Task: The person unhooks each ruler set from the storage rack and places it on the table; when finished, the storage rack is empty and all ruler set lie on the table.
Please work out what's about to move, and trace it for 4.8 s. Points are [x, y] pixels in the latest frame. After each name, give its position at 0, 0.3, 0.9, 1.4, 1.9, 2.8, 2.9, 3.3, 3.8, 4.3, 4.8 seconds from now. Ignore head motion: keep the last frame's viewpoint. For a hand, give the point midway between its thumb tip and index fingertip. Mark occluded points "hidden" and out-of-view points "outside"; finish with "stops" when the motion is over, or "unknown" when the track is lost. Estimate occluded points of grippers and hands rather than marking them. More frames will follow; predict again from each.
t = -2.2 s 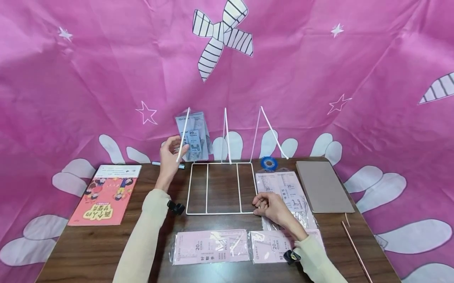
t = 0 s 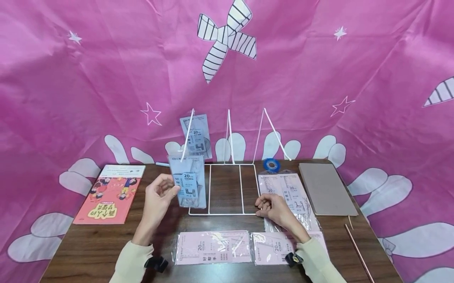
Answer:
blue ruler set packet: [189, 182] [186, 189] [182, 199] [166, 195] [150, 191] [147, 195] stops
blue ruler set packet: [196, 136] [196, 136] [196, 136] [196, 136] [196, 136] [196, 136] [196, 136] [196, 136] [196, 136] [195, 139] [194, 148]
left hand: [180, 186] [178, 192] [175, 202] [157, 199] [143, 193] [139, 191] [142, 188] [169, 168] [190, 144] [193, 143] [190, 150]

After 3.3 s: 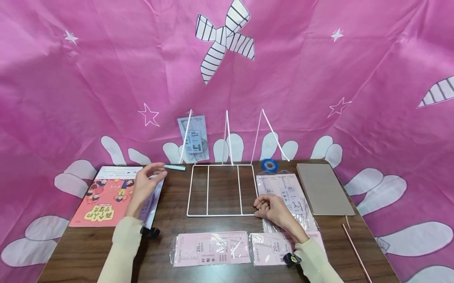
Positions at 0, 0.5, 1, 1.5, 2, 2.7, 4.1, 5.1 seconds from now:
blue ruler set packet: [193, 138] [193, 138] [193, 140] [191, 150] [191, 159] [188, 169] [184, 188] [170, 196]
left hand: [167, 169] [188, 145] [191, 144] [188, 151] [186, 160] [183, 171] [178, 189] [164, 194]

